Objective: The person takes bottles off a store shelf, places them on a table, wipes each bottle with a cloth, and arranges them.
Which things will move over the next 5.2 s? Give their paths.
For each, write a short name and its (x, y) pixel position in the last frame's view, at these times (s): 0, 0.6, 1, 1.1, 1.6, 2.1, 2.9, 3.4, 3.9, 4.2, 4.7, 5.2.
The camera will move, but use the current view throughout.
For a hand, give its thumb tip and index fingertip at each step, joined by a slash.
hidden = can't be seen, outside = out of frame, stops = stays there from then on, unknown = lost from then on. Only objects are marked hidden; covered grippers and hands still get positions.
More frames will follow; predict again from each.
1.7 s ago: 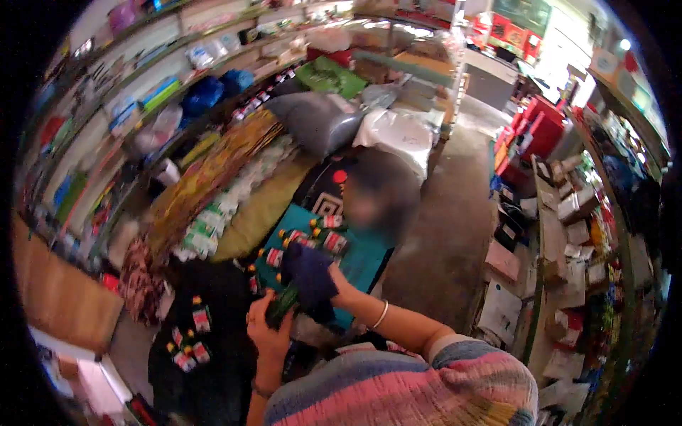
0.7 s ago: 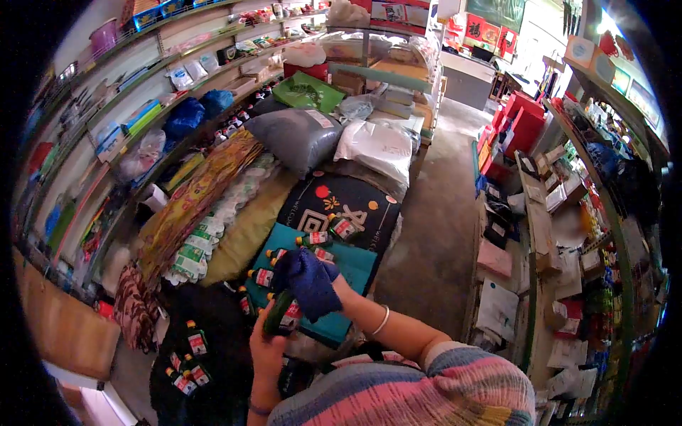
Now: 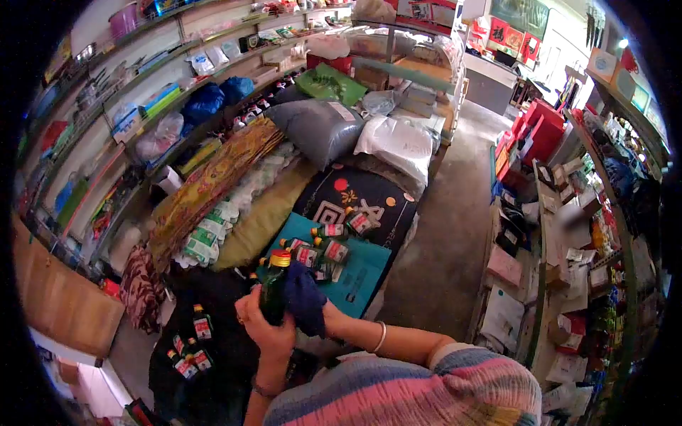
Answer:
dark blue cloth: (305, 296) (324, 315) (327, 313) (329, 311) (321, 299) (295, 312) (323, 306) (333, 302) (321, 307) (291, 302) (294, 308) (311, 297)
small green bottle with red label: (275, 290) (300, 321) (297, 322) (297, 318) (311, 308) (229, 362) (202, 378) stops
small green bottle with red label: hidden hidden hidden hidden hidden hidden hidden hidden (266, 345) (265, 338) (281, 333) (295, 319)
left hand: (289, 308)/(260, 287) (280, 301)/(281, 283) (279, 308)/(276, 305) (276, 304)/(272, 304) (287, 311)/(277, 310) (211, 363)/(199, 358) (186, 367)/(176, 363) (281, 335)/(264, 329) (262, 354)/(252, 347) (255, 357)/(250, 345) (275, 350)/(269, 338) (290, 334)/(279, 325)
right hand: (289, 298)/(280, 282) (301, 324)/(285, 309) (304, 319)/(290, 298) (305, 321)/(292, 292) (302, 296)/(298, 292) (283, 307)/(281, 303) (313, 288)/(310, 286) (319, 296)/(317, 289) (311, 308)/(303, 298) (282, 315)/(274, 306) (286, 306)/(279, 300) (302, 293)/(298, 286)

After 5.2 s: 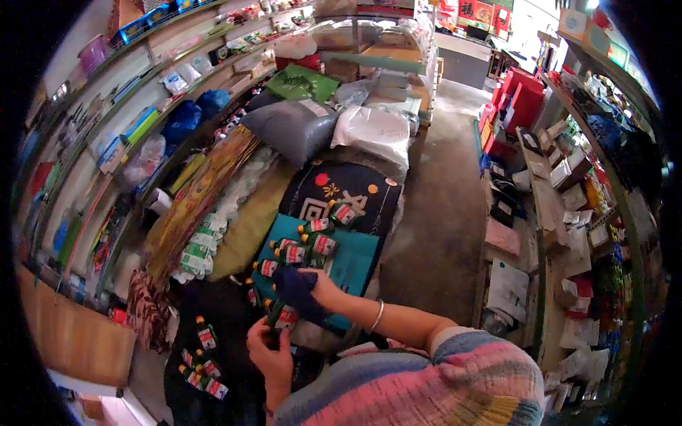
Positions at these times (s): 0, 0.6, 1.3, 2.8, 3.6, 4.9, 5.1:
dark blue cloth: (298, 292) (301, 298) (306, 305) (287, 326) (300, 328) (320, 300) (327, 298)
small green bottle with red label: (283, 315) (286, 324) (289, 311) hidden (188, 334) stops
left hand: (281, 330)/(269, 323) (275, 339)/(270, 330) (281, 335)/(292, 325) (267, 319)/(260, 308) (183, 341)/(176, 346) (275, 333)/(263, 318) (278, 337)/(266, 321)
right hand: (289, 290)/(284, 283) (292, 300)/(285, 288) (280, 293)/(273, 281) (271, 328)/(257, 313) (282, 329)/(281, 323) (307, 301)/(304, 286) (314, 300)/(309, 280)

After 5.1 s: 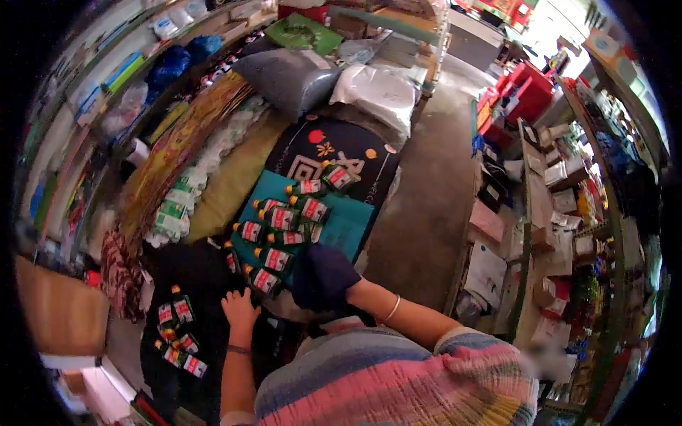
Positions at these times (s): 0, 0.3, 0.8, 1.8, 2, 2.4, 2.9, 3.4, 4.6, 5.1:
dark blue cloth: (323, 277) (320, 278) (313, 271) (297, 263) (297, 260) (303, 266) (310, 289) (311, 292) (290, 294) (291, 292)
small green bottle with red label: hidden hidden (229, 296) (276, 292) (280, 269) (274, 270) (283, 293) (278, 298) (261, 292) (170, 333)
left hand: (259, 308)/(246, 291) (258, 306)/(248, 293) (223, 312)/(216, 295) (284, 310)/(271, 292) (299, 308)/(289, 289) (286, 305)/(287, 287) (274, 297)/(263, 278) (253, 296)/(250, 290) (250, 302)/(236, 298) (174, 340)/(164, 346)
right hand: (308, 278)/(304, 255) (305, 282)/(299, 256) (291, 270)/(283, 254) (289, 256)/(275, 251) (287, 249)/(276, 242) (284, 255)/(269, 249) (292, 284)/(277, 275) (286, 286)/(273, 279) (264, 289)/(260, 280) (270, 296)/(272, 283)

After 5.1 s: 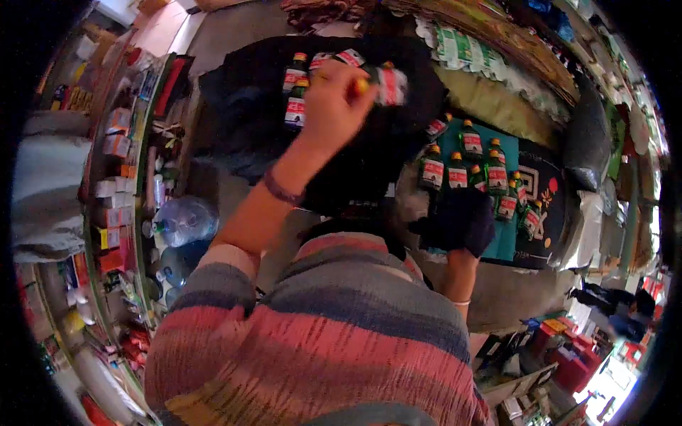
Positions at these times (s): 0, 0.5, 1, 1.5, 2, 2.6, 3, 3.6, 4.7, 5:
dark blue cloth: (459, 222) (450, 220) (461, 223) (476, 244) (479, 242) (475, 247) (462, 240) (498, 219) (508, 238) (514, 242)
small green bottle with red label: (387, 85) (258, 61) (390, 45) (398, 53) stops
small green bottle with red label: (432, 170) (432, 170) (432, 170) (432, 170) (432, 170) (433, 171) (424, 168) (463, 224) stops
left hand: (374, 91)/(361, 77) (251, 62)/(242, 68) (382, 51)/(369, 44) (394, 59)/(379, 52) (382, 68)/(367, 55) (439, 188)/(443, 143) (425, 187)/(436, 142) (454, 218)/(473, 218) (448, 247)/(484, 205) (448, 247)/(483, 205)
right hand: (449, 199)/(457, 195) (441, 200)/(446, 195) (457, 206)/(464, 199) (486, 232)/(482, 223) (470, 226)/(475, 220) (482, 241)/(488, 225) (467, 236)/(473, 223) (490, 221)/(493, 206) (510, 237)/(511, 217) (518, 242)/(522, 221)

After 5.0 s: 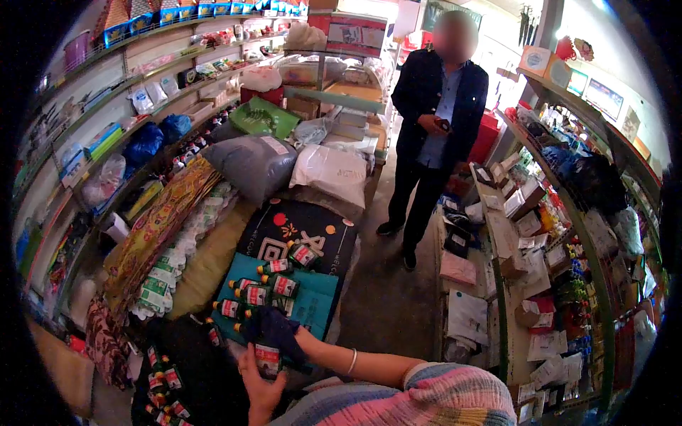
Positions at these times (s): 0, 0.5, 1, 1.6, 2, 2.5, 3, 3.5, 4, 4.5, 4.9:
dark blue cloth: (274, 329) (276, 331) (279, 334) (282, 337) (278, 327) (277, 327) (273, 323) (278, 331) (284, 336) (285, 355) (281, 351)
small green bottle with red label: (267, 357) (268, 358) (270, 359) (273, 358) (274, 354) (276, 358) (269, 354) (252, 341) (260, 337) (271, 371) (267, 368)
left hand: (282, 376)/(249, 346) (284, 374)/(248, 344) (284, 375)/(251, 346) (285, 374)/(253, 347) (252, 365)/(275, 358) (258, 370)/(275, 357) (266, 372)/(255, 361) (269, 368)/(236, 355) (269, 361)/(246, 346) (252, 351)/(248, 343) (246, 349)/(240, 346)
right hand: (270, 330)/(259, 318) (271, 329)/(261, 321) (271, 332)/(261, 320) (275, 334)/(267, 324) (275, 326)/(267, 316) (270, 317)/(260, 314) (271, 321)/(264, 312) (264, 337)/(258, 325) (270, 349)/(257, 335) (280, 361)/(261, 350) (272, 352)/(257, 344)

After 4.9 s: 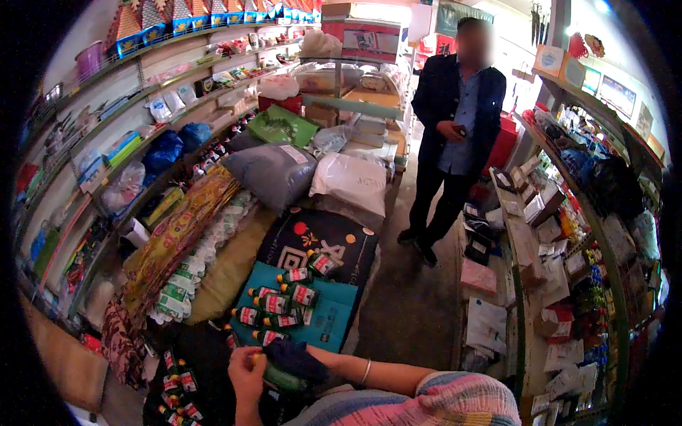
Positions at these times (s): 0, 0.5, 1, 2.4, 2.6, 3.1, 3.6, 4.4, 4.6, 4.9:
dark blue cloth: (297, 360) (279, 358) (280, 369) (276, 381) (276, 381) (286, 365) (301, 361) (317, 348) (316, 346) (302, 338)
small green bottle with red label: (282, 376) (242, 390) (214, 398) outside (147, 425) (154, 389) (209, 415) (207, 386) stops
left hand: (262, 357)/(257, 354) (247, 347)/(239, 353) (256, 365)/(241, 370) (167, 418)/(163, 423) (164, 418)/(161, 422) (182, 375)/(178, 373) (231, 396)/(226, 397) (244, 348)/(228, 337) (232, 346)/(222, 336) (223, 343)/(218, 336)
right hand: (288, 360)/(274, 352) (286, 378)/(273, 367) (263, 360)/(255, 351) (287, 385)/(276, 367) (281, 381)/(271, 362) (289, 371)/(281, 350) (308, 369)/(300, 349) (325, 360)/(315, 345) (314, 349)/(307, 331) (297, 338)/(290, 323)

